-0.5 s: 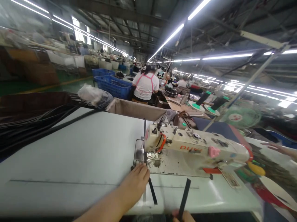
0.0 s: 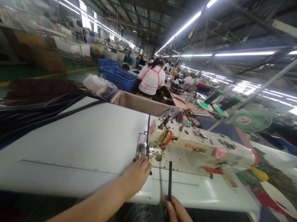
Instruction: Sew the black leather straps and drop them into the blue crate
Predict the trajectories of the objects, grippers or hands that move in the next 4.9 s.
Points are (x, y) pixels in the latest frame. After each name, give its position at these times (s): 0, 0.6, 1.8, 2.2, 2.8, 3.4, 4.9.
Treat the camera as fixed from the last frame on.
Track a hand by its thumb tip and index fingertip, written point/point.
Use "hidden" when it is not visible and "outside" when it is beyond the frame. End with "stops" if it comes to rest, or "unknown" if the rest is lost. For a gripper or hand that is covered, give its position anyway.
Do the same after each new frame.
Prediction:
black leather strap: (148, 139) (150, 124) (152, 121) (151, 121) (150, 122) (134, 121) (121, 138)
black leather strap: hidden (166, 189) (149, 171) (148, 164) (148, 163) (148, 158) (147, 147)
left hand: (146, 170)/(151, 164) (143, 164)/(149, 160) (146, 140)/(149, 134) unknown

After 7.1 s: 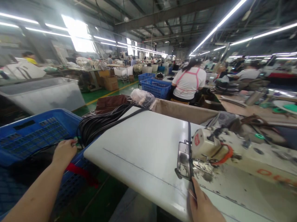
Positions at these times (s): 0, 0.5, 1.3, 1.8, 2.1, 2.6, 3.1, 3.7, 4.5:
black leather strap: (190, 154) (190, 159) (191, 166) (191, 161) (190, 135) (191, 131) (191, 129) (177, 129) (170, 132)
left hand: (75, 143)/(76, 143) (160, 161)/(165, 158) (194, 199)/(193, 174) (193, 197)/(193, 175) (192, 193)/(193, 174) (191, 181)/(191, 167) (185, 169)/(189, 164) (188, 156)/(191, 152) (183, 159)/(184, 161)
right hand: (193, 192)/(191, 177) (193, 196)/(192, 179) (199, 194)/(195, 188) (199, 195)/(195, 192) (200, 195)/(195, 192) (200, 198)/(195, 193) (200, 199)/(195, 195) (202, 202)/(196, 197) (203, 204)/(196, 198)

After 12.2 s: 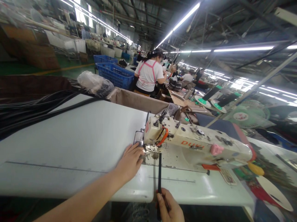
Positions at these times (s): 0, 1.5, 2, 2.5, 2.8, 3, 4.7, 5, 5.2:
black leather strap: (147, 118) hidden (137, 119) (122, 122) (117, 129) (115, 129) outside hidden hidden
black leather strap: (160, 179) (145, 163) (145, 161) (145, 153) (145, 153) (145, 153) hidden hidden hidden
small metal thread snips: hidden (150, 181) (154, 178) (132, 162) (125, 155) (121, 155) hidden hidden hidden
left hand: (140, 157)/(144, 155) (143, 135)/(147, 134) (139, 128)/(137, 132) (123, 140)/(121, 141) (112, 155)/(111, 153) (109, 158)/(108, 156) outside unknown
right hand: (159, 193)/(155, 191) (146, 175)/(143, 165) (150, 173)/(150, 167) (133, 161)/(127, 168) (127, 151)/(121, 160) (124, 151)/(118, 161) unknown

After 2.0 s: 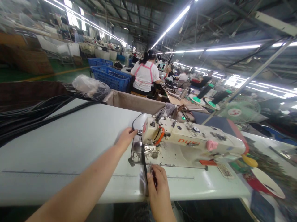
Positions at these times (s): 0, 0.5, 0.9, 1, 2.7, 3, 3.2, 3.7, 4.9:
black leather strap: (135, 120) (120, 125) (115, 132) (113, 131) outside hidden hidden hidden hidden
black leather strap: (144, 162) (143, 154) (143, 154) (143, 154) hidden hidden hidden (143, 138) (143, 156)
small metal thread snips: (154, 178) (131, 163) (124, 157) (120, 156) hidden hidden hidden hidden (154, 174)
left hand: (137, 129)/(135, 133) (122, 142)/(120, 143) (111, 157)/(110, 155) (108, 161)/(107, 159) outside unknown
right hand: (150, 173)/(149, 167) (132, 162)/(127, 169) (125, 153)/(120, 162) (123, 152)/(118, 163) unknown

